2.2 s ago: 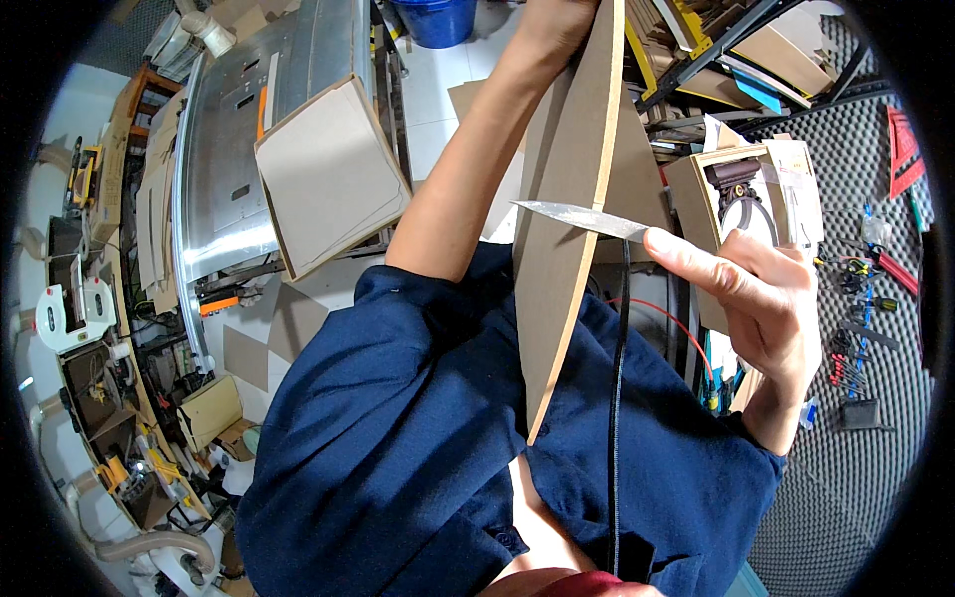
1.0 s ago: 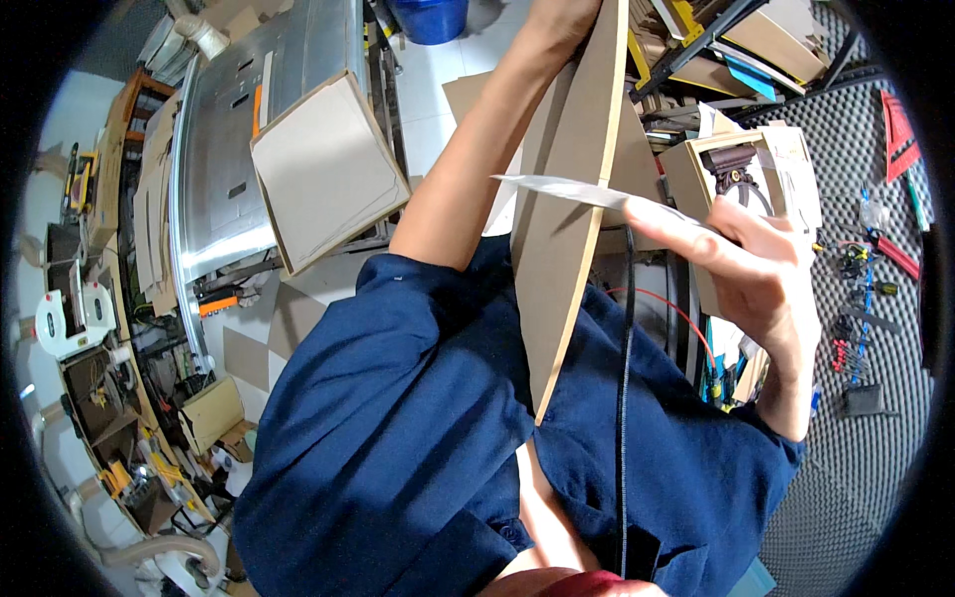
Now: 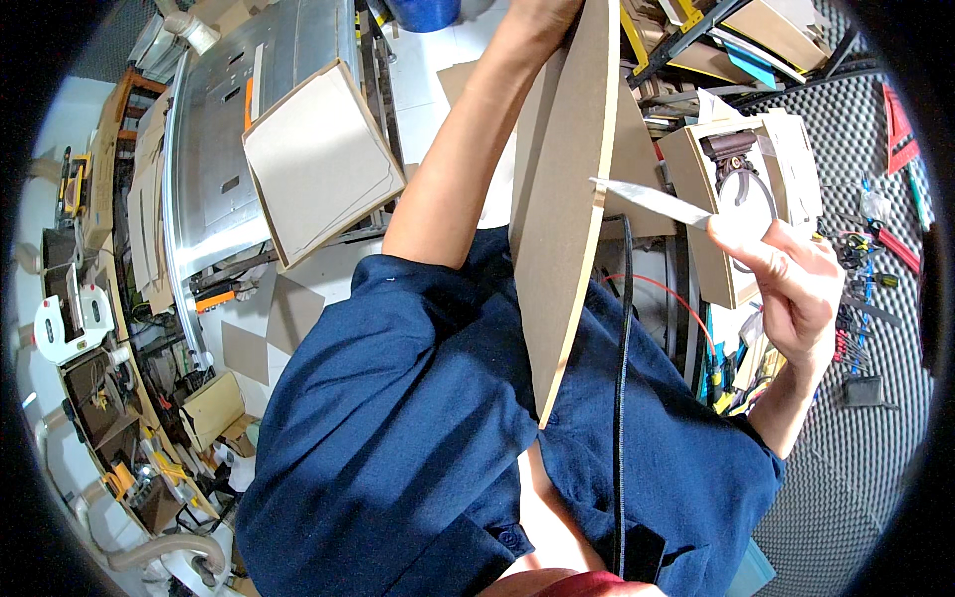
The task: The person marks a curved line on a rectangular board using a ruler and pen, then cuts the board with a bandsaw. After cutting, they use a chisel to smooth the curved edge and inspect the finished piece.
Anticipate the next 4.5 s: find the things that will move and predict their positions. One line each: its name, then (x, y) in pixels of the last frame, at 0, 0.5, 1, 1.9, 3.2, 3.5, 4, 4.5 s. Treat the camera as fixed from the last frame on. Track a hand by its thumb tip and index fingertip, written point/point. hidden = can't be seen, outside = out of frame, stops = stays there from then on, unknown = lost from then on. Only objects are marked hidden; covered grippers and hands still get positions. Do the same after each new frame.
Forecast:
pointed metal hand file: (679, 210) (624, 214) (630, 234) (609, 216) (596, 223) (727, 249) (608, 203) (641, 206)
right hand: (750, 275)/(717, 223) (725, 270)/(669, 220) (726, 291)/(675, 241) (722, 275)/(667, 233) (714, 287)/(654, 249) (774, 312)/(751, 265) (718, 261)/(663, 214) (728, 258)/(674, 217)

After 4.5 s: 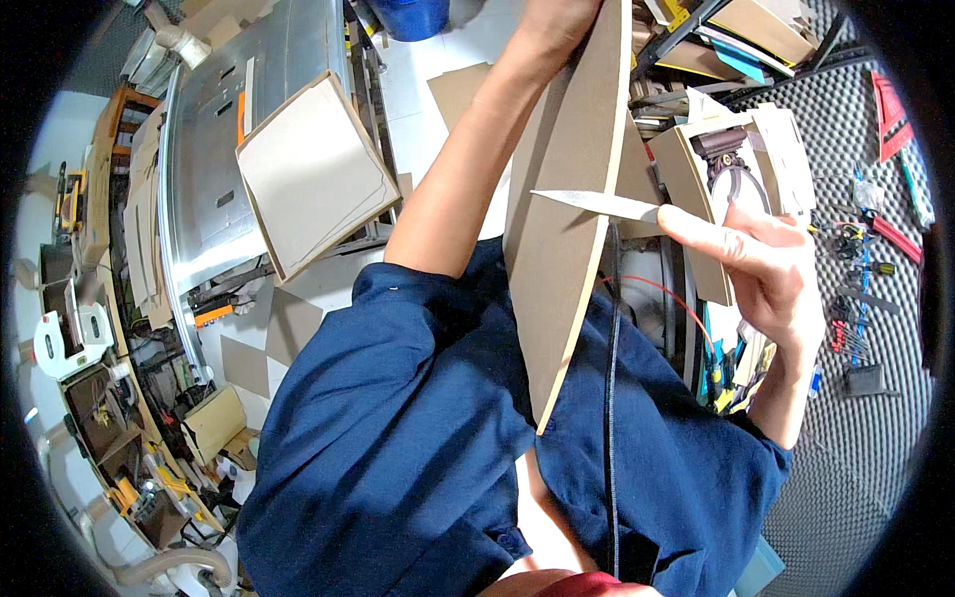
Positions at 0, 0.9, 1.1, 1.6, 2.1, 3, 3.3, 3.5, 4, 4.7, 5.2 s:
brown board with curved edge: (567, 201) (565, 201) (558, 200) (558, 200) (557, 209) (560, 205) (600, 172) (675, 85) (797, 109) (780, 138) (785, 137)
pointed metal hand file: (630, 209) (641, 224) (635, 226) (576, 213) (732, 234) (650, 183) (705, 109) (800, 74) hidden hidden hidden
right hand: (719, 256)/(662, 218) (729, 277)/(684, 226) (718, 280)/(670, 231) (695, 267)/(640, 227) (776, 302)/(761, 248) (727, 251)/(702, 193) (704, 242)/(709, 156) (774, 172)/(762, 121) unknown

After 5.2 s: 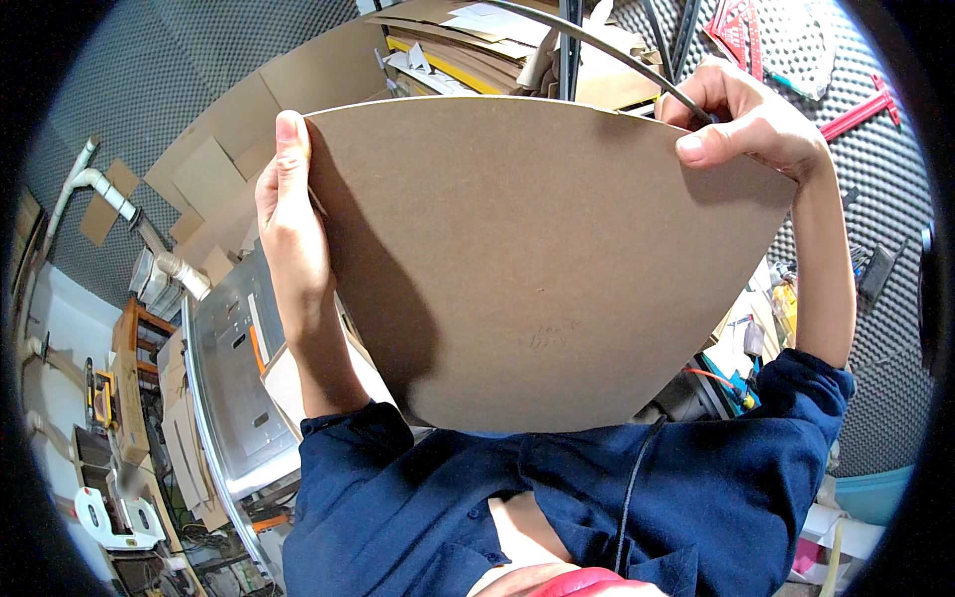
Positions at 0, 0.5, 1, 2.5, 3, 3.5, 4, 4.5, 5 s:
brown board with curved edge: (530, 257) (521, 241) (481, 266) (488, 360) (488, 366) (495, 360) stops
pointed metal hand file: (634, 64) (637, 37) (501, 164) (504, 348) (485, 353) (583, 342) (511, 355) (511, 333) (515, 337)
left hand: (274, 126)/(330, 124) (275, 97)/(332, 111) (366, 71)/(379, 79) (427, 139)/(464, 168) (443, 145)/(474, 175) (447, 138)/(478, 169) (448, 141)/(479, 172) (454, 143)/(482, 173) (457, 147)/(484, 175)
right hand: (687, 164)/(671, 154) (676, 149)/(657, 130) (525, 278)/(547, 273) (587, 354)/(524, 341) (600, 348)/(538, 335) (651, 358)/(606, 329) (590, 360)/(540, 340) (599, 318)/(539, 306) (604, 332)/(531, 327)

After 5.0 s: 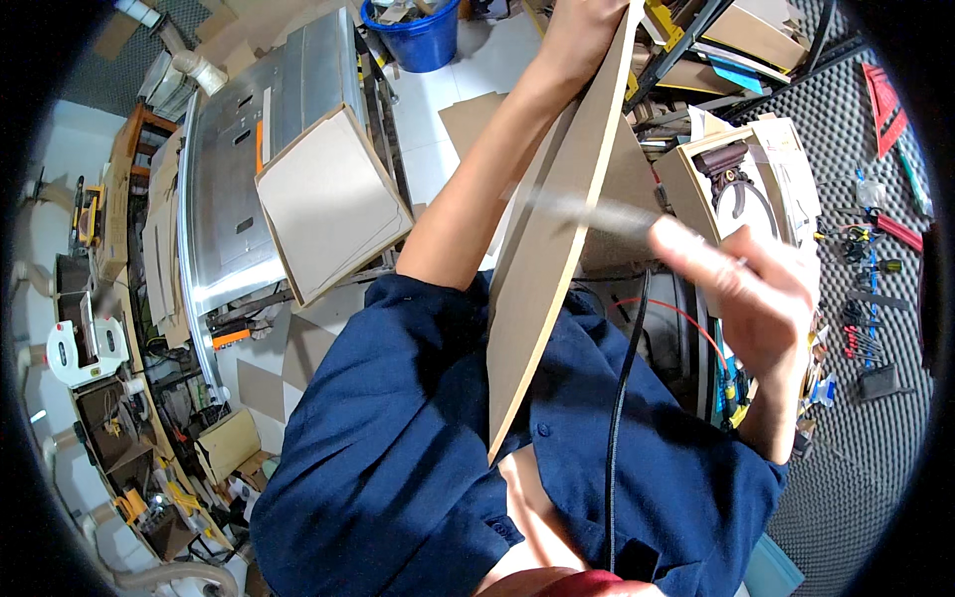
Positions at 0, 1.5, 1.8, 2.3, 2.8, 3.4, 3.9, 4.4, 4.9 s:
brown board with curved edge: (552, 224) (554, 226) (560, 224) (558, 222) (559, 219) (560, 223) (654, 49) (691, 93) (690, 96)
pointed metal hand file: (621, 221) (594, 294) (618, 224) (644, 184) (622, 227) (618, 266) (841, 172) hidden (824, 82)
left hand: outside/(629, 19) outside/(635, 19) outside/(638, 23) outside/(640, 20) outside/(643, 26) outside/(649, 29) unknown
right hand: (717, 272)/(664, 224) (694, 320)/(654, 275) (717, 264)/(683, 210) (728, 244)/(690, 190) (715, 263)/(671, 224) (715, 288)/(672, 240) (780, 155)/(793, 129) unknown

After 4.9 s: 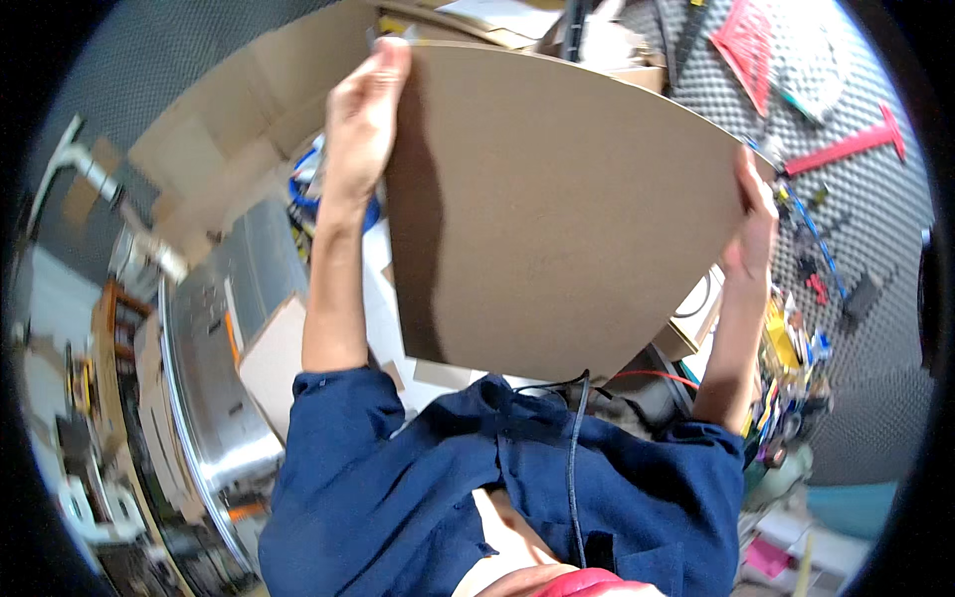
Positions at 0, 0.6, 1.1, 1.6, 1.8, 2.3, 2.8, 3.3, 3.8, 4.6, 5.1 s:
brown board with curved edge: (552, 209) (358, 287) (294, 380) (311, 379) (314, 363) (314, 363) hidden hidden hidden hidden hidden
pointed metal hand file: (666, 112) (588, 147) (592, 248) (625, 304) (671, 349) (704, 395) (714, 346) (721, 333) stops
red air hose: (657, 373) (657, 373) (657, 373) (657, 373) (657, 373) (657, 373) (657, 373) (657, 373) (657, 373) (698, 411) (681, 447)
long clear ruler: hidden hidden hidden hidden hidden (710, 264) (710, 264) (710, 264) (728, 301) (723, 266) (748, 289)
left hand: (392, 58)/(424, 68) (328, 344)/(327, 347) (277, 427)/(280, 432) (274, 424)/(253, 427) (307, 397)/(293, 392) (545, 278)/(545, 272) (631, 287)/(630, 281) (674, 284)/(677, 279) (723, 291)/(739, 291) (714, 260)/(723, 257) (744, 322)/(751, 315)
right hand: (754, 167)/(736, 149) (588, 145)/(576, 141) (591, 258)/(579, 257) (615, 326)/(610, 321) (656, 365)/(655, 358) (689, 403)/(689, 402) (703, 359)/(715, 359) (699, 470)/(700, 476) (704, 435)/(694, 441) (718, 430)/(708, 427) (721, 447)/(713, 444)

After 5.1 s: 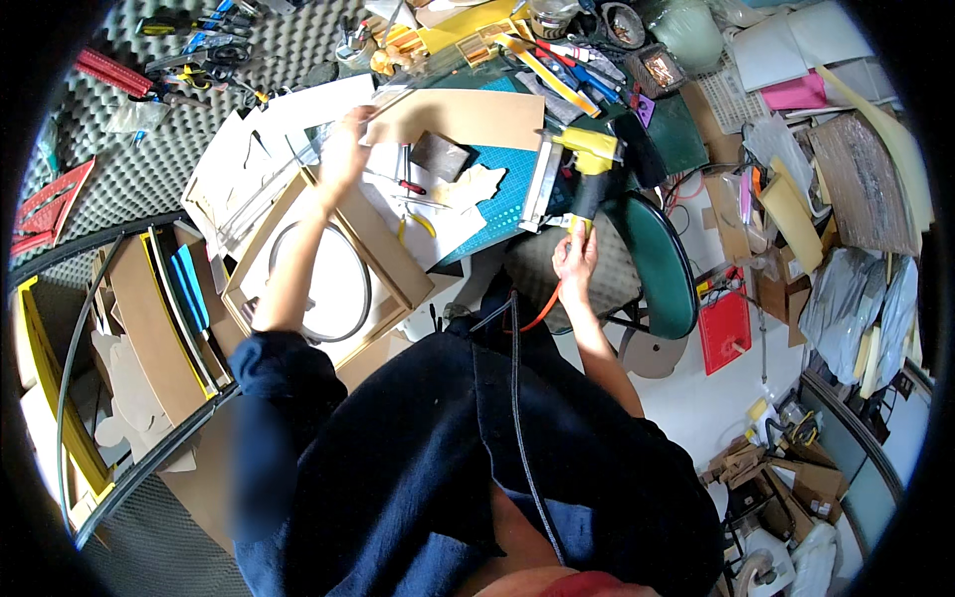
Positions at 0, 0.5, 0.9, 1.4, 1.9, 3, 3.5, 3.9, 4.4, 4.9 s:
yellow pneumatic nail gun: (582, 161) (487, 136) (483, 128) (507, 130) stops
red air hose: (546, 309) (540, 311) (561, 313) (592, 231) (593, 233) (381, 420) (359, 433) (399, 398) (516, 357) (501, 373)
blue air blow gun: (594, 81) (594, 81) (594, 81) (592, 85) (586, 73) (261, 414) (250, 446) (272, 425) (319, 400) (332, 377)
left hand: (382, 136)/(372, 115) (446, 147)/(467, 165) (453, 134)/(468, 155) (495, 132)/(489, 145) (491, 149)/(456, 140) (273, 429)/(276, 397) (268, 459)/(261, 430) (265, 441)/(280, 417) (335, 434)/(369, 401) (337, 376)/(353, 363)
right hand: (579, 223)/(570, 228) (528, 224)/(511, 232) (572, 226)/(562, 235) (604, 103)/(616, 93) (594, 106)/(605, 109) (379, 403)/(384, 385) (348, 446)/(341, 416) (378, 423)/(380, 391) (427, 403)/(427, 370) (666, 258)/(686, 249)

